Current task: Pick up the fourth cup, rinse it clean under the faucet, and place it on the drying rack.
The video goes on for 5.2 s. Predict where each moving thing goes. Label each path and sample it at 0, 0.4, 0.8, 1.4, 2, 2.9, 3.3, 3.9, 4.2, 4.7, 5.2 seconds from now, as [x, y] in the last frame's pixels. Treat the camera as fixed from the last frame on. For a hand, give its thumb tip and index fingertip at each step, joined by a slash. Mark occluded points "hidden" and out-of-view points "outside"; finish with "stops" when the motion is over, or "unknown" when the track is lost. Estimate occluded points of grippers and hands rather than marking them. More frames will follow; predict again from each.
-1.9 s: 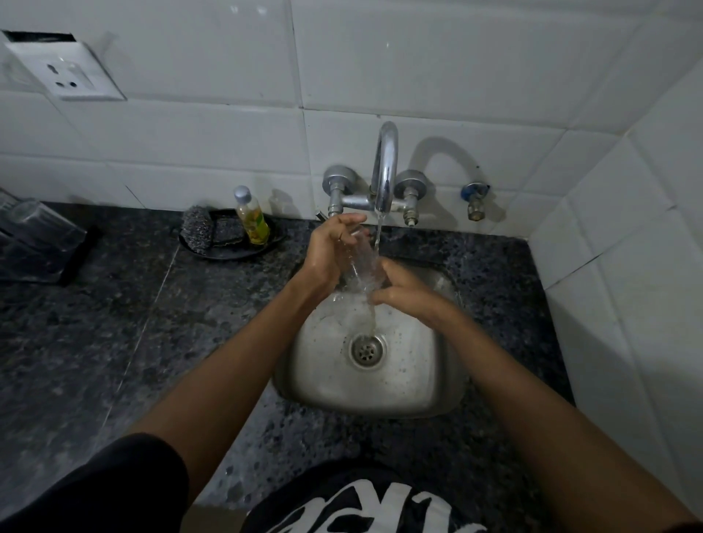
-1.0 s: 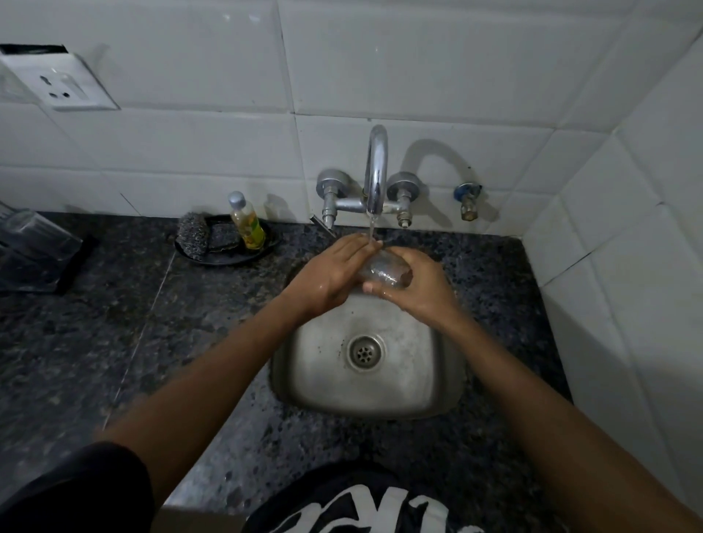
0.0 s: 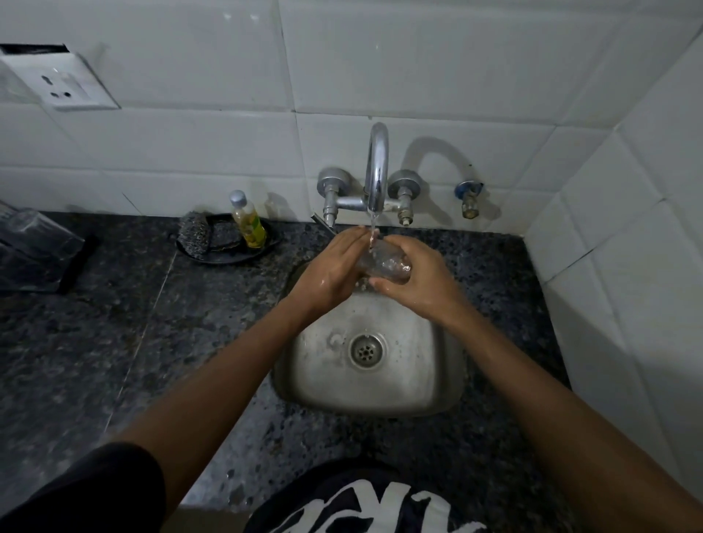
clear drinking glass: [384, 260] [387, 260] [382, 265] [381, 263] [376, 266] [372, 253] [363, 258] [365, 260] [366, 257] [364, 263] [363, 257]
left hand: [360, 258]/[366, 231] [360, 255]/[372, 229] [357, 261]/[362, 235] [361, 262]/[367, 234] [361, 271]/[372, 240] [357, 248]/[377, 249] [357, 249]/[378, 254] [360, 249]/[383, 249] [366, 245]/[386, 242] [365, 249]/[386, 251] [364, 243]/[379, 243]
right hand: [369, 282]/[386, 241] [366, 270]/[386, 243] [361, 266]/[376, 255] [359, 279]/[383, 250] [363, 285]/[376, 245] [371, 278]/[367, 260] [384, 274]/[360, 269] [377, 277]/[370, 274] [369, 276]/[365, 263] [381, 268]/[370, 270] [364, 279]/[364, 265]

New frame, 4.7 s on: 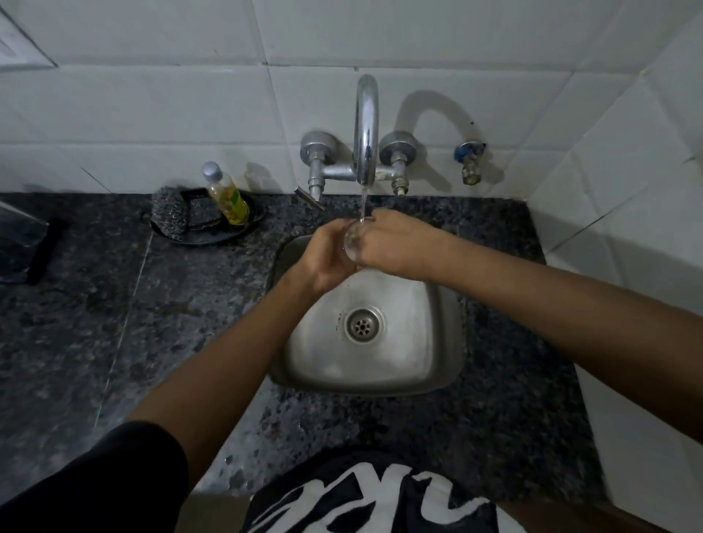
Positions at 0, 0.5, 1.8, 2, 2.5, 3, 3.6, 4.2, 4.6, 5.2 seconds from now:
clear drinking glass: [356, 241] [355, 234] [355, 246] [359, 240] [357, 242] [356, 245] [360, 246] [361, 239] [358, 236] [375, 221]
left hand: [356, 225]/[379, 226] [355, 217]/[372, 218] [356, 227]/[376, 235] [354, 225]/[374, 231] [344, 216]/[371, 228] [340, 205]/[352, 229] [319, 196]/[306, 202] [319, 195]/[315, 195] [318, 196]/[311, 195] [330, 216]/[306, 186]
right hand: [375, 246]/[362, 249] [356, 260]/[356, 244] [368, 251]/[349, 248] [348, 268]/[346, 257] [348, 257]/[371, 231] [346, 272]/[365, 248] [348, 274]/[361, 235] [346, 264]/[358, 225] [339, 262]/[354, 220] [350, 243]/[373, 205]

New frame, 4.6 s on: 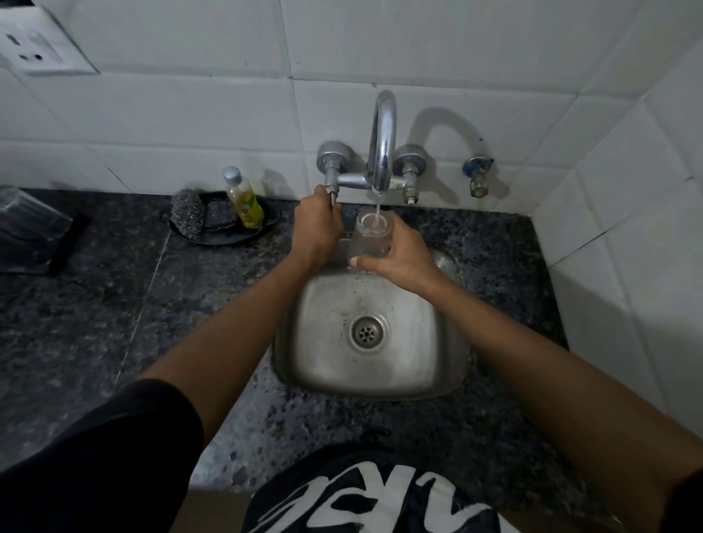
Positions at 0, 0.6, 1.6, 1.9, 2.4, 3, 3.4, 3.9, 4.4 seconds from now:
clear drinking glass: [370, 240] [387, 226] [402, 237] [397, 239] [388, 242] [283, 251] [78, 250] [3, 232] [5, 239]
left hand: [332, 201]/[325, 200] [344, 219]/[322, 191] [356, 247]/[333, 214] [352, 246]/[330, 216] [349, 249]/[327, 217] [252, 277]/[226, 251] [80, 319]/[58, 310] [34, 316]/outside [33, 318]/outside
right hand: [351, 264]/[367, 224] [363, 245]/[386, 210] [377, 257]/[407, 225] [373, 259]/[401, 223] [363, 266]/[389, 228] [261, 278]/[278, 237] [59, 282]/[84, 240] outside/[4, 220] [2, 262]/[10, 232]

